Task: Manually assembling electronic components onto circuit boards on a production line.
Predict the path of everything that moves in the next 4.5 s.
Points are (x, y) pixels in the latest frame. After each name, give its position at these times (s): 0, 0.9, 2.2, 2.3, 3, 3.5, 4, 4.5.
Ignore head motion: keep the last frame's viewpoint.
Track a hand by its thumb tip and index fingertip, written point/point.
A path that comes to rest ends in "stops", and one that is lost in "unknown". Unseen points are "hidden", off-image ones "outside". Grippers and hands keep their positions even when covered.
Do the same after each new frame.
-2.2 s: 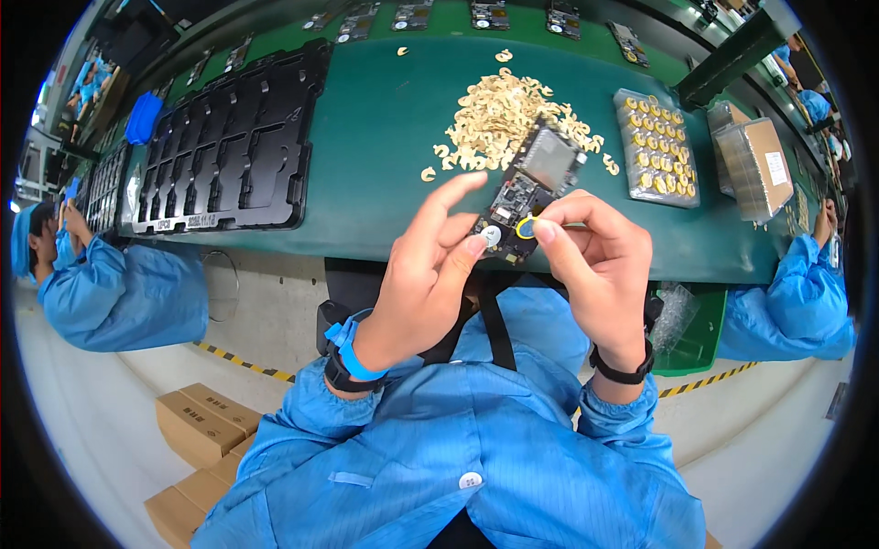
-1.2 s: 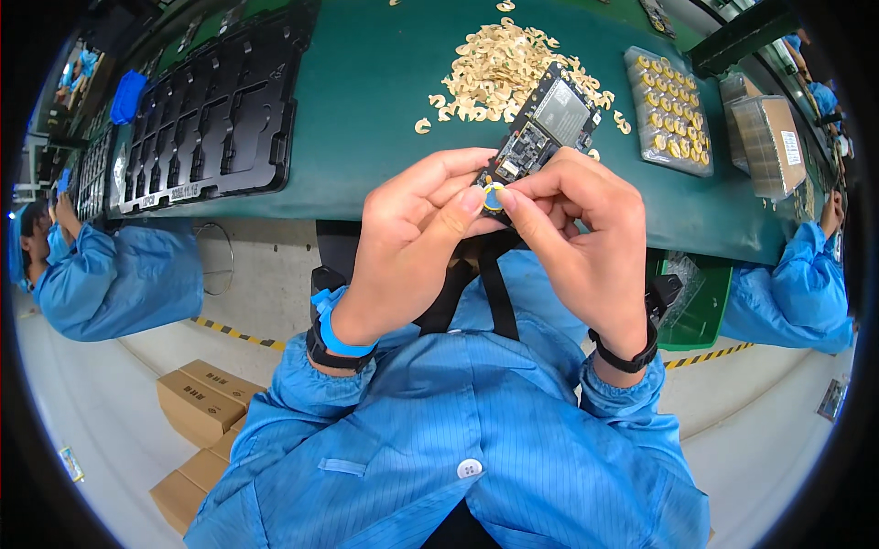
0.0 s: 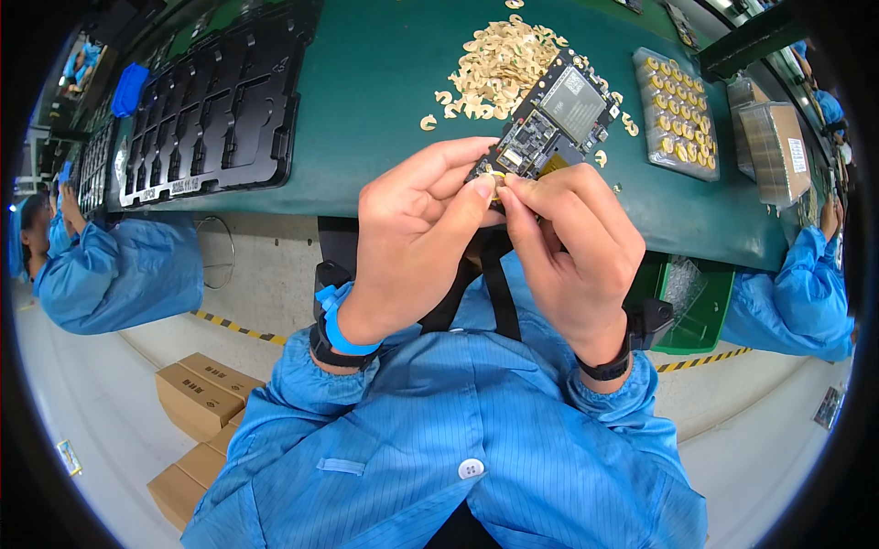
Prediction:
black circuit board with metal shield: (547, 130) (543, 76) outside stops
black circuit board with metal shield: outside outside outside (599, 15) (484, 105) (562, 133) (578, 94) (575, 116)
yellow-rimmed coin cell: (494, 188) (504, 135) outside stops
yellow-rimmed coin cell: hidden hidden hidden hidden hidden (668, 121) (551, 183) (543, 182)
left hand: (485, 182)/(500, 142) (500, 142)/(502, 112) (494, 146)/(505, 134) (524, 133)/(532, 119) (438, 151)/(447, 123) (500, 183)/(511, 174) (534, 191)/(541, 174) (531, 192)/(535, 190)
right hand: (516, 198)/(523, 188) (546, 136)/(557, 154) outside (591, 42)/(597, 46) (683, 142)/(684, 131) (676, 133)/(671, 123) (561, 193)/(566, 177) (557, 194)/(564, 178)

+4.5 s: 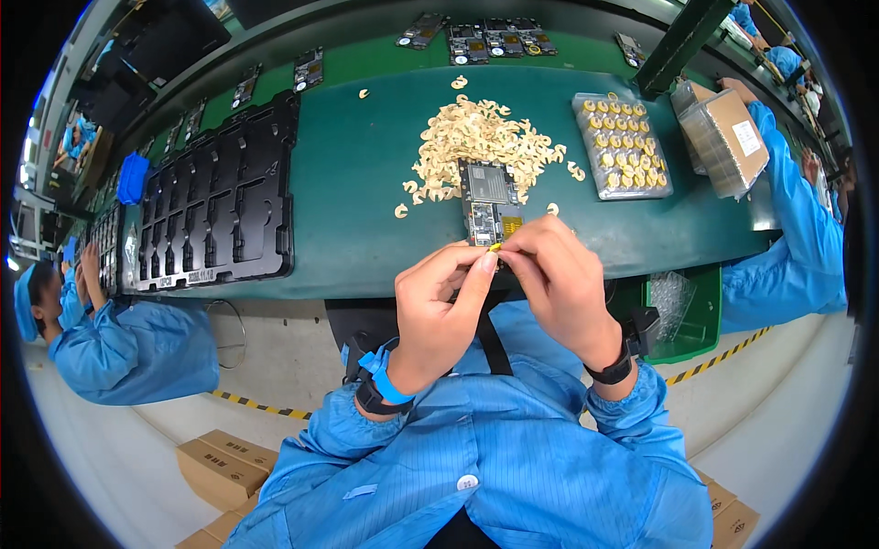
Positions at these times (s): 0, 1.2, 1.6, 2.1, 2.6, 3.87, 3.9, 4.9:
black circuit board with metal shield: (490, 206) (449, 226) (453, 213) (455, 221) (464, 224) (470, 209) (470, 209) (461, 197)
yellow-rimmed coin cell: (496, 248) (472, 220) (466, 243) (466, 241) (494, 239) (458, 257) (458, 257) (450, 250)
left hand: (487, 259)/(492, 256) (442, 233)/(461, 232) (453, 245)/(463, 242) (454, 247)/(459, 244) (453, 253)/(454, 221) (439, 249)/(453, 221) (439, 249)/(452, 221) (447, 257)/(444, 213)
right hand: (509, 255)/(510, 242) (481, 234)/(483, 223) (486, 253)/(497, 246) (528, 210)/(536, 208) (503, 238)/(504, 239) (472, 254)/(477, 256) (471, 254)/(477, 256) (463, 250)/(468, 241)

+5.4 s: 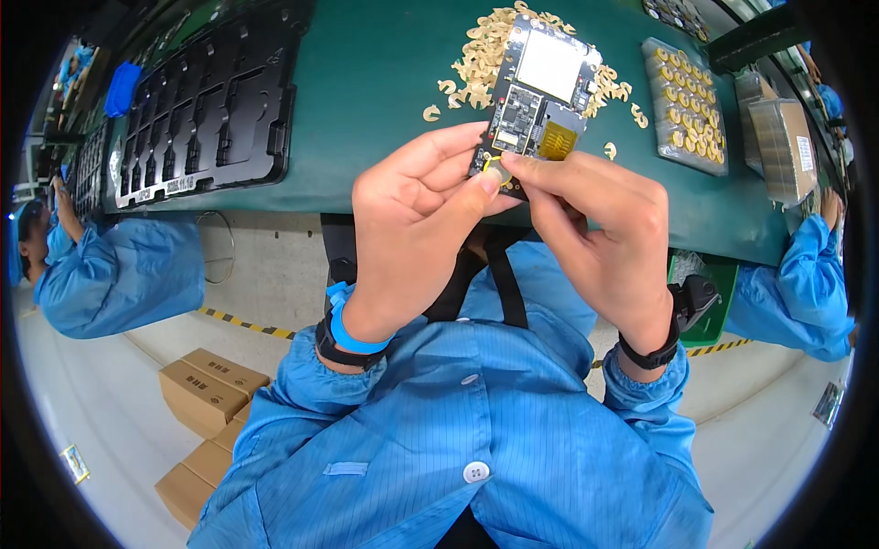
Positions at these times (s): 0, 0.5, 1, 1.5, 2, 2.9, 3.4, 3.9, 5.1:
black circuit board with metal shield: (538, 104) (551, 112) (549, 115) (542, 97) (526, 86) outside outside stops
black circuit board with metal shield: outside outside outside outside outside outside outside (550, 87) (572, 90)
yellow-rimmed coin cell: (496, 169) (504, 178) (507, 182) (503, 179) (499, 176) outside outside outside outside
left hand: (490, 175)/(491, 123) (501, 183)/(499, 127) (506, 188)/(498, 131) (491, 178)/(492, 136) (488, 178)/(491, 134) (433, 124)/(428, 88) (425, 138)/(426, 111) (527, 152)/(534, 135) (561, 157)/(568, 139)
right hand: (542, 190)/(517, 162) (543, 197)/(528, 172) (546, 201)/(535, 180) (536, 202)/(518, 174) (540, 197)/(517, 165) outside outside (569, 115)/(575, 103) (612, 135)/(596, 133)

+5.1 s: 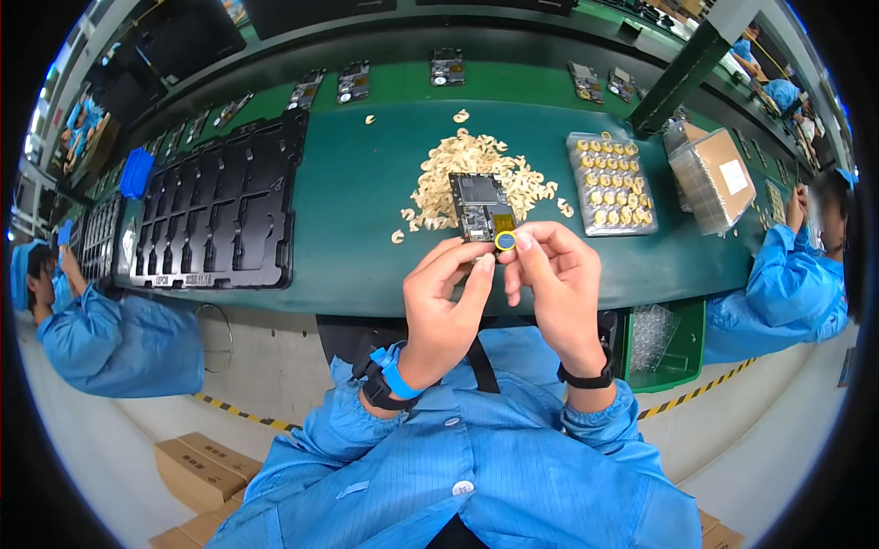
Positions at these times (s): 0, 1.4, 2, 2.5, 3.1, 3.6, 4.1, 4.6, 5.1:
black circuit board with metal shield: (483, 213) (469, 227) (464, 230) (474, 235) (471, 232) stops
yellow-rimmed coin cell: (505, 240) (468, 261) (461, 250) (468, 258) (462, 268) (447, 273) stops
left hand: (486, 261)/(492, 246) (466, 270)/(471, 265) (454, 258)/(466, 254) (460, 264)/(471, 263) (443, 263)/(451, 229) (440, 267)/(453, 240) (450, 274)/(454, 240) (446, 271)/(449, 239) (443, 269)/(447, 239)
right hand: (522, 237)/(511, 237) (482, 277)/(486, 269) (482, 260)/(482, 245) (494, 267)/(490, 253) (483, 262)/(486, 261) (472, 270)/(476, 267) (471, 272)/(477, 272) (465, 274)/(472, 275) (469, 274)/(463, 265)

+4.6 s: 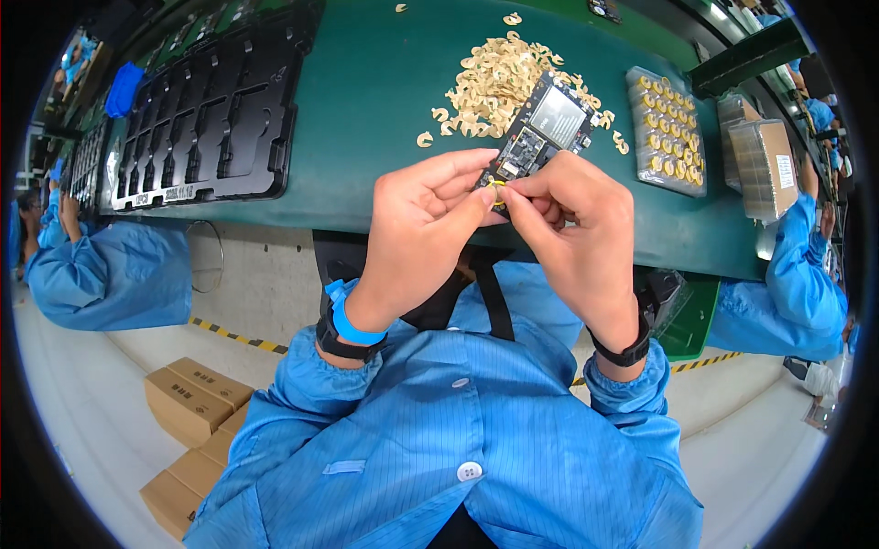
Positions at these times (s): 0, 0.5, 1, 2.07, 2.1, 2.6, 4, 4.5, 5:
black circuit board with metal shield: (537, 143) (531, 139) (527, 130) outside outside (700, 28) stops
black circuit board with metal shield: (603, 7) (603, 7) (603, 7) (603, 7) (603, 7) outside (600, 147) (572, 140) (548, 148)
yellow-rimmed coin cell: (496, 195) (494, 193) (494, 189) (617, 20) (610, 19) hidden (692, 37) stops
yellow-rimmed coin cell: hidden hidden hidden hidden hidden hidden (586, 197) (552, 204) (541, 193)
left hand: (491, 188)/(498, 150) (488, 185)/(495, 149) (486, 181)/(489, 145) (469, 173)/(465, 133) (464, 178)/(462, 141) (448, 182)/(457, 160) (572, 207)/(577, 196) (542, 204)/(543, 198) (534, 206)/(539, 195)
right hand: (515, 196)/(524, 199) (519, 197)/(515, 184) (522, 198)/(510, 180) (628, 13)/(633, 22) (625, 12)/(630, 22) outside (599, 195)/(594, 186) (569, 218)/(574, 205) (548, 214)/(554, 207)

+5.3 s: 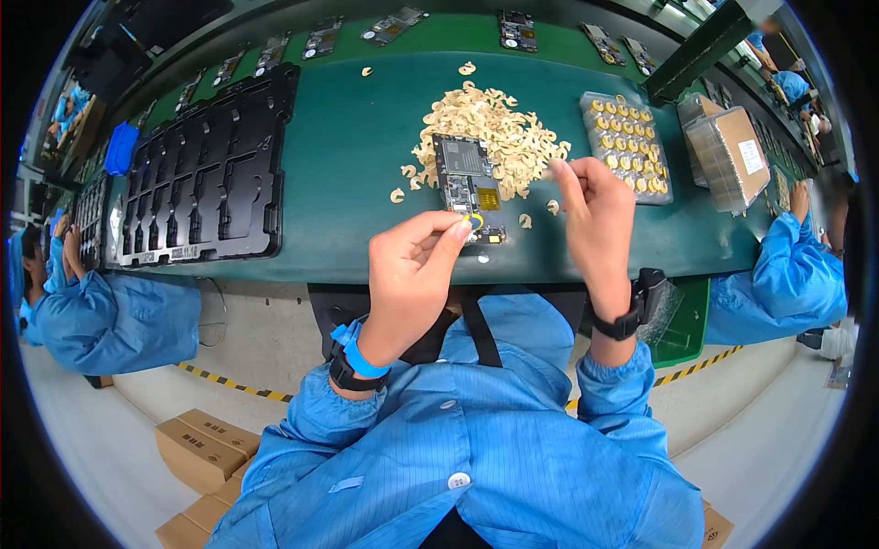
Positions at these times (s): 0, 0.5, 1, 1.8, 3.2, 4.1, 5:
black circuit board with metal shield: (468, 189) (481, 207) (488, 193) (496, 193) (496, 194) (480, 181) (468, 154)
yellow-rimmed coin cell: (472, 222) (485, 227) (490, 227) (468, 239) (461, 243) (451, 231) (450, 202)
left hand: (468, 230)/(471, 222) (464, 226)/(478, 224) (474, 236)/(483, 228) (453, 228)/(465, 201) (453, 238)/(460, 203) (449, 232)/(444, 197) (431, 208)/(445, 171)
right hand: (553, 179)/(556, 187) (506, 231)/(502, 216) (506, 232)/(509, 222) (487, 237)/(495, 235) (486, 247)/(477, 235) (506, 226)/(514, 205) (483, 193)/(488, 176)

